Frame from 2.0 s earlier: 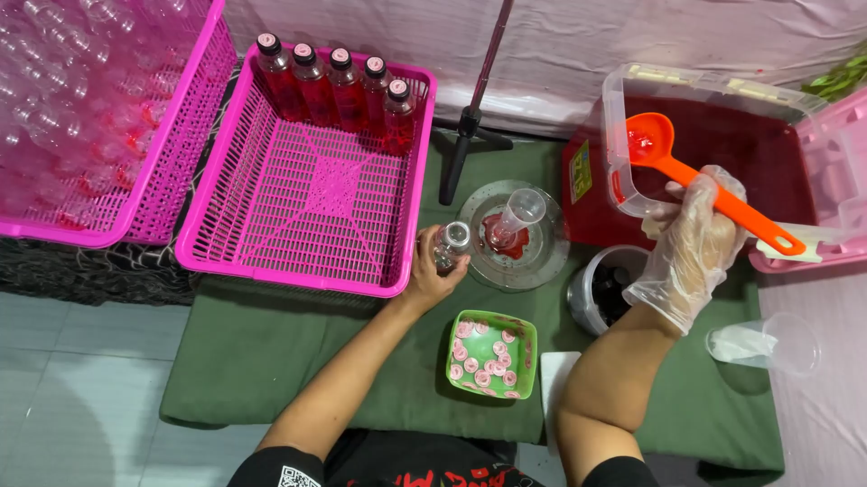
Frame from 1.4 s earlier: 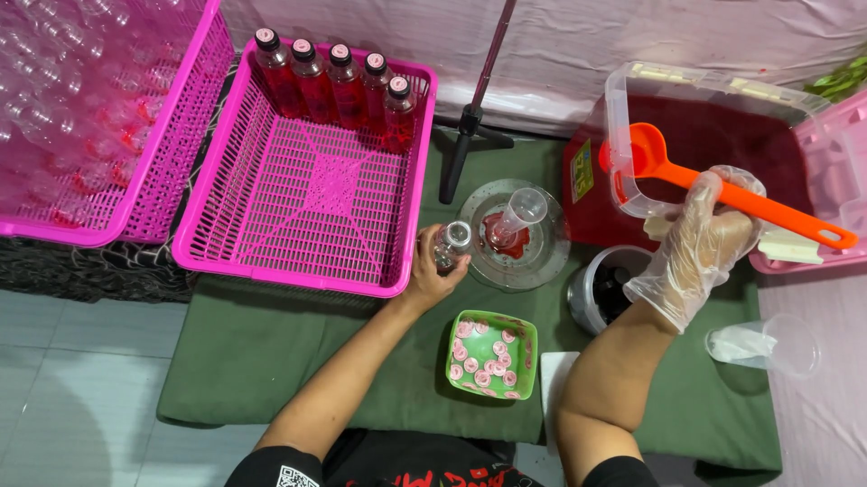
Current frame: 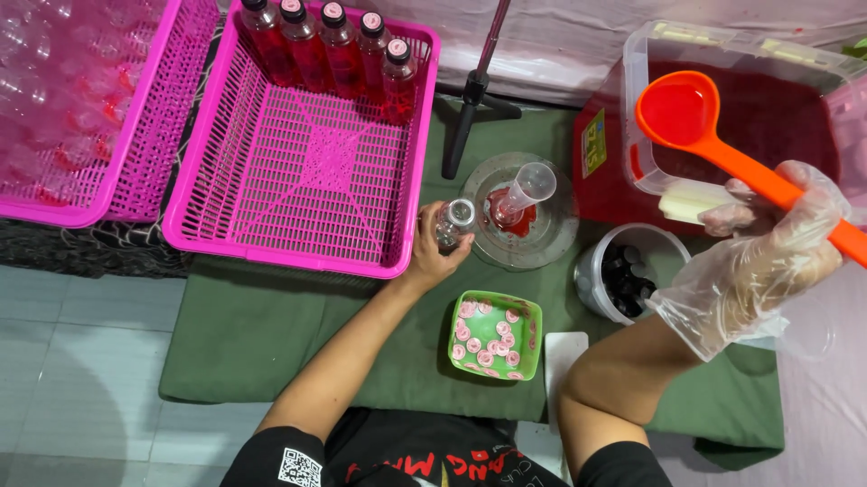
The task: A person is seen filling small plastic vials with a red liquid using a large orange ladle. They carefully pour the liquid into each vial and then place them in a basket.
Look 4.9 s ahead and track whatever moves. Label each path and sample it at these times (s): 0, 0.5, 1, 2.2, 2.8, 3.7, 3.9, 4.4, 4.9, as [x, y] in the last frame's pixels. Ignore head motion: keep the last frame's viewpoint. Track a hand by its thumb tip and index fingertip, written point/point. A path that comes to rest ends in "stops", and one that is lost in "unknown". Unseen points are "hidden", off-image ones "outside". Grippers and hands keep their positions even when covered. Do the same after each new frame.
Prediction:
orange plastic ladle: [745, 168] [703, 179] [677, 188] [668, 194] [661, 205] [740, 163] [794, 151] [743, 149] [760, 156]
right hand: [821, 189]/[784, 172] [758, 184]/[719, 170] [712, 175]/[674, 174] [680, 183]/[654, 169] [662, 199]/[644, 179] [781, 183]/[767, 154] [828, 175]/[828, 150] [750, 154]/[709, 164] [777, 161]/[764, 144]

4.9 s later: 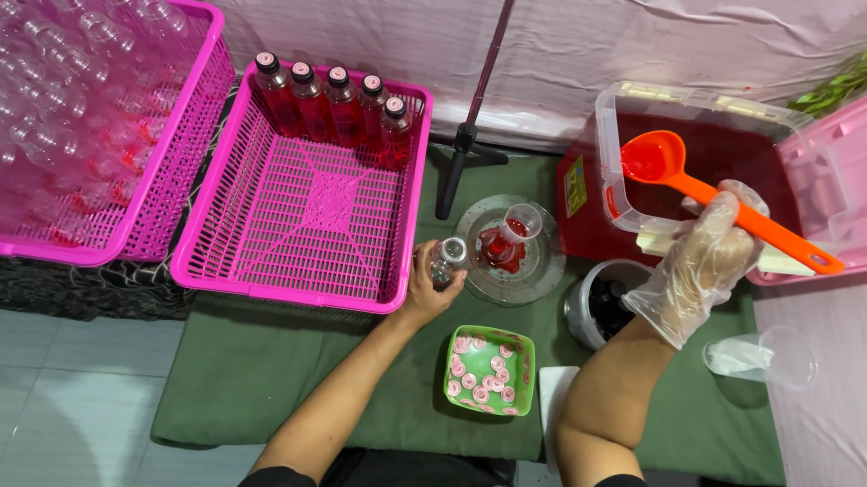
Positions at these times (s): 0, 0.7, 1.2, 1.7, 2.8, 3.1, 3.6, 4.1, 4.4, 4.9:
orange plastic ladle: [714, 199] [729, 202] [696, 211] [659, 224] [648, 234] [643, 235] [638, 236] [635, 238] [632, 240] [646, 229]
right hand: [728, 203]/[717, 188] [768, 217]/[753, 202] [730, 215]/[711, 202] [671, 217]/[648, 212] [642, 221]/[627, 235] [640, 246]/[628, 235] [639, 254]/[624, 231] [637, 260]/[621, 239] [630, 260]/[616, 241] [657, 227]/[635, 226]

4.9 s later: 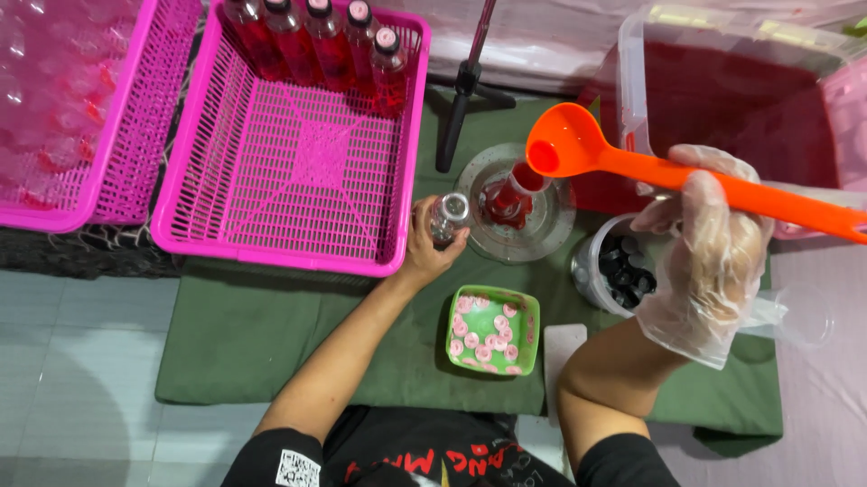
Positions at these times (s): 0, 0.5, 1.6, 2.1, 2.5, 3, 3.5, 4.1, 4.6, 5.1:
orange plastic ladle: [681, 179] [771, 147] [678, 123] stops
clear plastic measuring cylinder: [518, 191] [518, 191] [518, 191] [518, 191] [518, 185] [517, 182] [517, 179] [508, 191] [498, 197] [498, 197]
right hand: [697, 177]/[669, 175] [787, 162]/[796, 142] [720, 164]/[715, 169] [528, 181]/[579, 121] [498, 193]/[543, 150] [487, 198]/[509, 162] [497, 197]/[505, 154] [488, 208]/[492, 164] [467, 214]/[478, 168] [471, 213]/[477, 170]

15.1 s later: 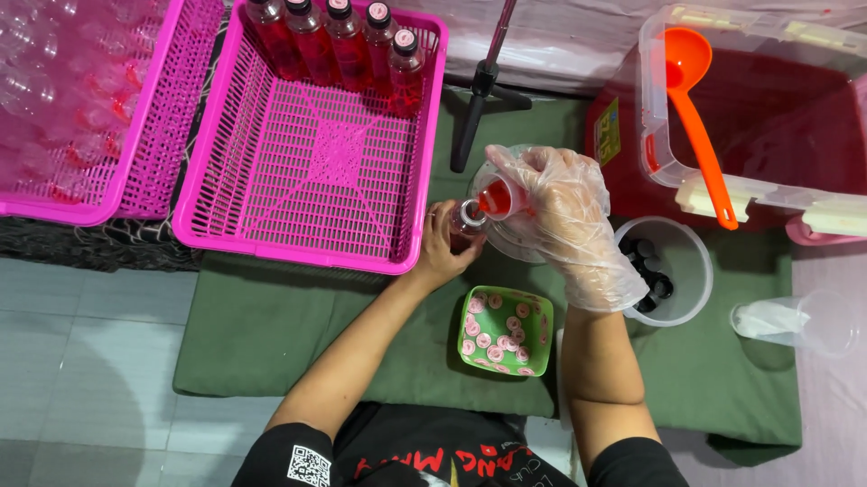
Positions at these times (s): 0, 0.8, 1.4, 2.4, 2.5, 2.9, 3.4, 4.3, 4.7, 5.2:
right hand: [487, 216]/[505, 168] [474, 205]/[496, 156] [478, 201]/[497, 151] [482, 200]/[498, 149] [482, 199]/[498, 149] [484, 199]/[498, 148] [487, 199]/[497, 148] [490, 202]/[496, 151] stops

